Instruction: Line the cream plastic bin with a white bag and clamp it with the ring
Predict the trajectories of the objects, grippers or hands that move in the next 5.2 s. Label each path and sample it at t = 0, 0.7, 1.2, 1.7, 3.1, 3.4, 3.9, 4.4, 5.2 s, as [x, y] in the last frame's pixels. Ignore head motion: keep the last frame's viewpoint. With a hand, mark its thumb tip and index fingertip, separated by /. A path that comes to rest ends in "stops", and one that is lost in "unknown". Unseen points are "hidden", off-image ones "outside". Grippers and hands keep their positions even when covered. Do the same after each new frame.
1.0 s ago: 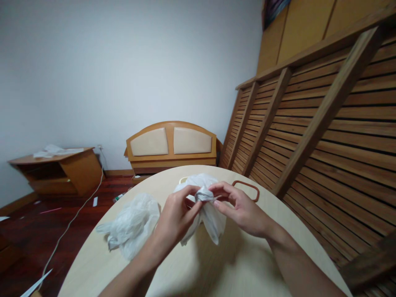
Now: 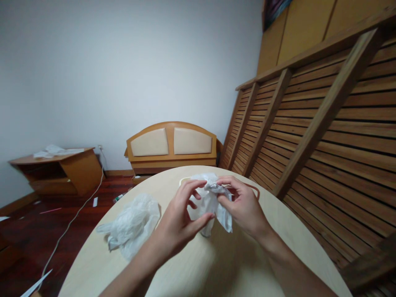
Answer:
white plastic bag: [208, 200] [204, 188] [210, 183] [221, 180] [224, 183] [225, 184] [209, 193] [215, 199] [226, 205]
cream plastic bin: [183, 181] [183, 181] [183, 181] [199, 205] [181, 193] [182, 193] [185, 194] [191, 196] [179, 188]
left hand: [211, 214]/[208, 183] [202, 199]/[202, 182] [200, 192]/[196, 176] [199, 204]/[190, 183] [185, 201]/[182, 173] [186, 202]/[183, 173] [189, 204]/[187, 175] [192, 208]/[195, 178] [181, 190]/[168, 171]
right hand: [219, 195]/[213, 185] [212, 205]/[205, 177] [221, 183]/[223, 179] [245, 167]/[244, 162] [269, 165]/[273, 163] [270, 166]/[275, 163] [219, 186]/[221, 177] [223, 186]/[221, 188] [226, 182]/[226, 186]

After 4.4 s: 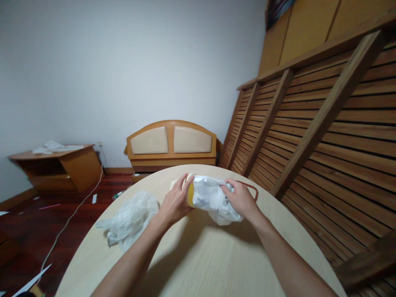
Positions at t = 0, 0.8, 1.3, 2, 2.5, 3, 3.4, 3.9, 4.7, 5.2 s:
white plastic bag: [214, 198] [224, 203] [212, 224] [194, 229] [203, 221] [208, 233] [206, 233] [206, 227] [207, 223] [209, 225]
cream plastic bin: [190, 194] [178, 186] [182, 186] stops
left hand: [191, 206]/[194, 176] [180, 188]/[167, 169] [177, 188]/[167, 172] [183, 206]/[177, 189] [181, 228]/[182, 211] [180, 223]/[179, 219] [175, 245]/[171, 234] [172, 236]/[176, 219] [173, 219]/[173, 223] [178, 229]/[179, 230]
right hand: [222, 185]/[220, 187] [225, 181]/[225, 185] [213, 208]/[210, 199] [199, 227]/[194, 214] [235, 203]/[233, 192] [239, 201]/[237, 201] [226, 246]/[215, 210] [226, 245]/[216, 208] [225, 246]/[214, 207] [234, 237]/[219, 207]

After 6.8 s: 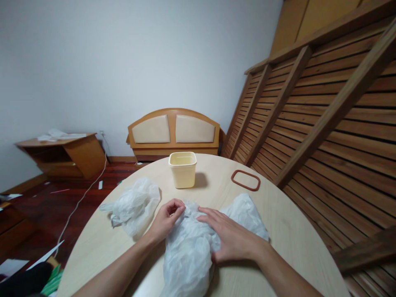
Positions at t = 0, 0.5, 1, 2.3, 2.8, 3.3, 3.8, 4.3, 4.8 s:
white plastic bag: [196, 241] [196, 241] [197, 237] [211, 242] [203, 242] [204, 246] [202, 228] [203, 226] [204, 225]
left hand: [186, 207]/[185, 210] [191, 211]/[188, 207] [189, 215]/[190, 208] [188, 232]/[188, 214] [182, 206]/[181, 212] [200, 282]/[206, 219] [198, 251]/[194, 214] [200, 242]/[204, 218] [197, 241]/[202, 219]
right hand: [214, 264]/[196, 220] [208, 256]/[196, 206] [208, 228]/[194, 205] [211, 207]/[209, 206] [210, 215]/[202, 216] [205, 256]/[196, 215] [219, 236]/[208, 221] [228, 222]/[216, 223] [250, 210]/[239, 209]

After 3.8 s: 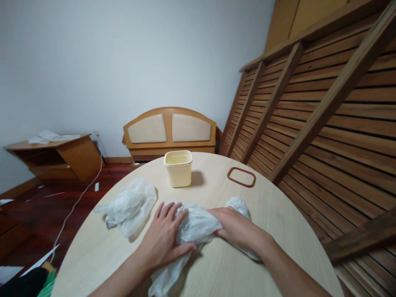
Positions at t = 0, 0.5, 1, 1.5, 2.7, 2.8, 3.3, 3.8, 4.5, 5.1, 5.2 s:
left hand: [194, 249]/[190, 213] [196, 239]/[200, 216] [194, 239]/[198, 216] [196, 240]/[199, 221] [192, 232]/[191, 223] [191, 233]/[191, 225] [192, 232]/[194, 209] [191, 242]/[189, 203] [187, 244]/[196, 215] [193, 231]/[193, 222] [189, 229]/[192, 220]
right hand: [215, 233]/[204, 218] [223, 219]/[212, 220] [245, 206]/[235, 206] [204, 241]/[194, 213] [238, 205]/[235, 210] [240, 205]/[237, 210] [235, 214]/[230, 200] [198, 250]/[191, 211] [212, 224]/[195, 219] [216, 223]/[206, 221] [215, 225]/[208, 223]

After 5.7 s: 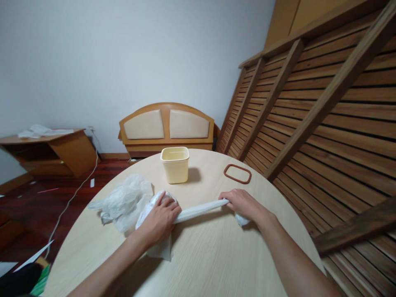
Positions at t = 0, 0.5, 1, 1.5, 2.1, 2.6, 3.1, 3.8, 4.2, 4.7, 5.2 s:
white plastic bag: [187, 214] [188, 215] [188, 212] [188, 212] [195, 218] [192, 214] [154, 217] [163, 231] [166, 248] [164, 253] [160, 213]
left hand: [173, 220]/[178, 218] [179, 219]/[178, 222] [177, 214]/[179, 220] [177, 212]/[178, 217] [189, 224]/[194, 221] [191, 220]/[193, 206] [202, 223]/[195, 236] [174, 201]/[184, 199] [183, 211]/[188, 195] [184, 221]/[188, 203] [180, 219]/[193, 211]
right hand: [228, 203]/[221, 205] [238, 199]/[234, 203] [238, 198]/[239, 203] [207, 216]/[197, 199] [209, 214]/[203, 213] [223, 204]/[218, 207] [211, 216]/[211, 216] [201, 208]/[189, 194] [199, 214]/[186, 207] [194, 220]/[183, 219] [199, 217]/[189, 216]

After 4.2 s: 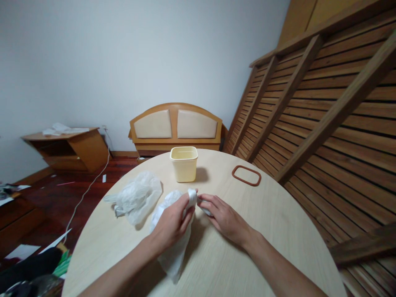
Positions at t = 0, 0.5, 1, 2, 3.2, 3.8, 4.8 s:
white plastic bag: [176, 243] [174, 248] [171, 210] [169, 212] [183, 214] [167, 214] [167, 211]
left hand: [193, 209]/[197, 194] [193, 219]/[197, 201] [189, 217]/[202, 210] [199, 227]/[207, 208] [192, 204]/[186, 196] [199, 221]/[202, 211] [196, 209]/[198, 209]
right hand: [208, 213]/[195, 205] [204, 219]/[193, 217] [209, 216]/[199, 214] [203, 218]/[199, 220] [197, 224]/[195, 220] [199, 218]/[197, 215] [202, 211]/[197, 209]

